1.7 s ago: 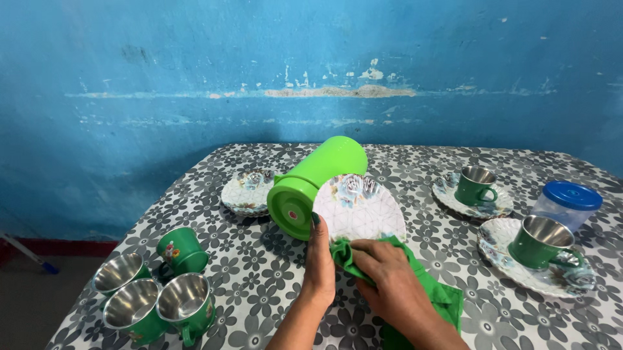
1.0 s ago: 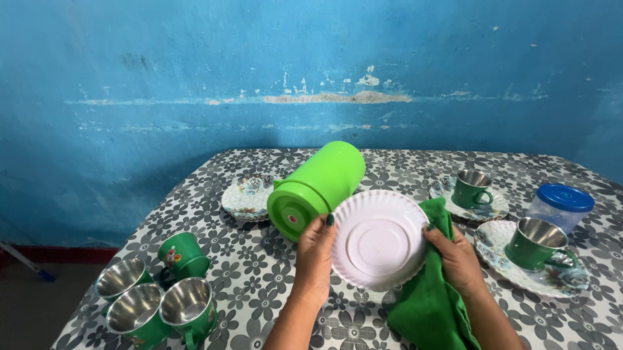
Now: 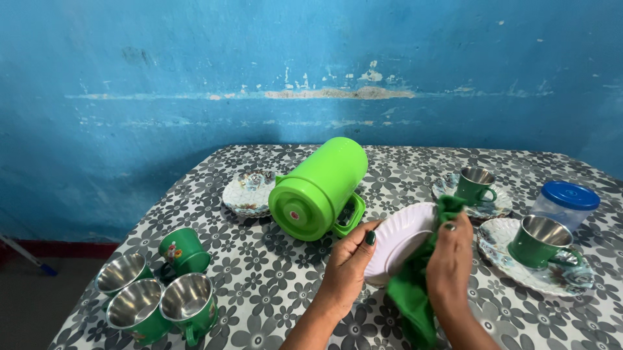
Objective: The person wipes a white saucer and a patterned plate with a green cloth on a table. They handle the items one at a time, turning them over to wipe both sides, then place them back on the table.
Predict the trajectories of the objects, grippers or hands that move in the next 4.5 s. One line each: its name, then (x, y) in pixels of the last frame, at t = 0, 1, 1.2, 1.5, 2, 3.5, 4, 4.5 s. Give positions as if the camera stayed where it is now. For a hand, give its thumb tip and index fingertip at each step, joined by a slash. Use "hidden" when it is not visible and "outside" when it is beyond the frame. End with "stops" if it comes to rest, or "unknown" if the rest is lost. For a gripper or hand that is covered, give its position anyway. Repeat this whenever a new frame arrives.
green cloth: (419, 277) (428, 278) (424, 283) (431, 282) (424, 286) (427, 288) (429, 284) (435, 284)
left hand: (374, 237)/(387, 225) (383, 244)/(393, 240) (379, 240)/(391, 232) (389, 251)/(395, 247) (369, 235)/(378, 243) (370, 235)/(383, 240) (379, 239)/(388, 251) (386, 238)/(395, 253)
right hand: (449, 225)/(444, 213) (443, 229)/(440, 216) (451, 222)/(446, 218) (463, 219)/(462, 212) (458, 227)/(457, 221) (461, 227)/(456, 226) (452, 223)/(452, 214) (461, 223)/(459, 215)

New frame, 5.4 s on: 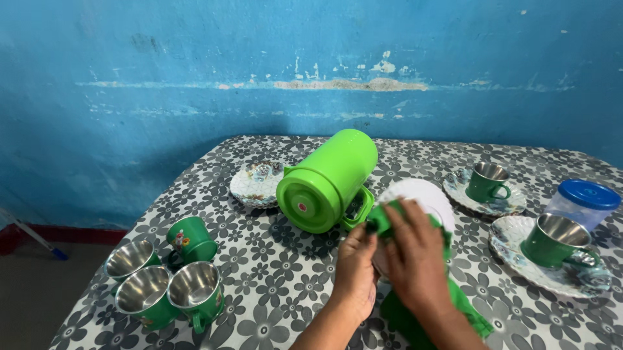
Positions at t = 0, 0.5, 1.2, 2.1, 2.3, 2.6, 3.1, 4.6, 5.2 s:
white saucer with floral pattern: (413, 224) (383, 207) (395, 218) (432, 244) (425, 250) (423, 251) (438, 242) (439, 242) (417, 233)
green cloth: (428, 277) (425, 275) (418, 281) (450, 271) (444, 283) (435, 284) (449, 274) (448, 277) (436, 282)
left hand: (372, 231)/(382, 223) (340, 217)/(352, 207) (350, 223)/(361, 212) (401, 245)/(410, 245) (394, 241)/(404, 245) (402, 245)/(415, 246) (400, 241)/(410, 251) (402, 244)/(416, 252) (374, 231)/(385, 225)
right hand: (390, 239)/(390, 206) (389, 248)/(387, 209) (425, 232)/(425, 200) (486, 218)/(479, 216) (470, 222)/(470, 212) (453, 225)/(446, 214) (490, 215)/(484, 213) (485, 219)/(480, 216) (466, 226)/(470, 220)

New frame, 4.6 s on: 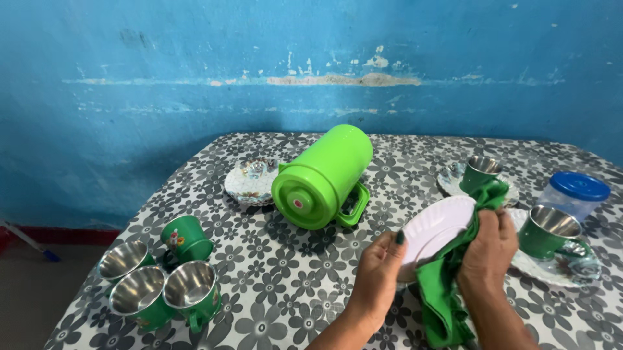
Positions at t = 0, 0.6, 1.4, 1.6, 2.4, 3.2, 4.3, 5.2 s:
white saucer with floral pattern: (435, 236) (413, 227) (402, 216) (390, 213) (399, 207) (408, 217) (419, 224) (422, 241)
green cloth: (445, 270) (433, 275) (426, 274) (412, 272) (417, 269) (436, 277) (421, 278) (433, 274)
left hand: (399, 238)/(413, 246) (371, 226)/(382, 220) (356, 222)/(371, 209) (354, 223)/(366, 212) (350, 215)/(361, 207) (353, 214)/(366, 210) (369, 229)/(378, 223) (346, 220)/(370, 226)
right hand: (480, 213)/(475, 210) (462, 219)/(466, 213) (444, 219)/(449, 196) (385, 239)/(382, 209) (454, 220)/(444, 212) (471, 210)/(469, 200) (429, 222)/(423, 202) (513, 215)/(501, 205)

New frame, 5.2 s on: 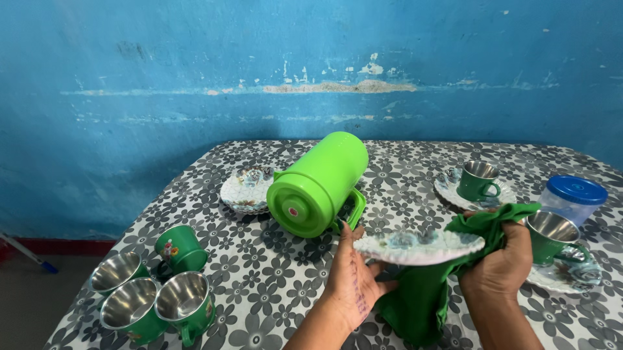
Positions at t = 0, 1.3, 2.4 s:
white saucer with floral pattern: (419, 247) (380, 248) (343, 224)
green cloth: (430, 280) (413, 264) (389, 277)
left hand: (341, 227)/(367, 232) (361, 231)/(356, 207) (309, 212)/(311, 205)
right hand: (508, 219)/(496, 210) (403, 238)/(402, 214) (382, 272)/(363, 236)

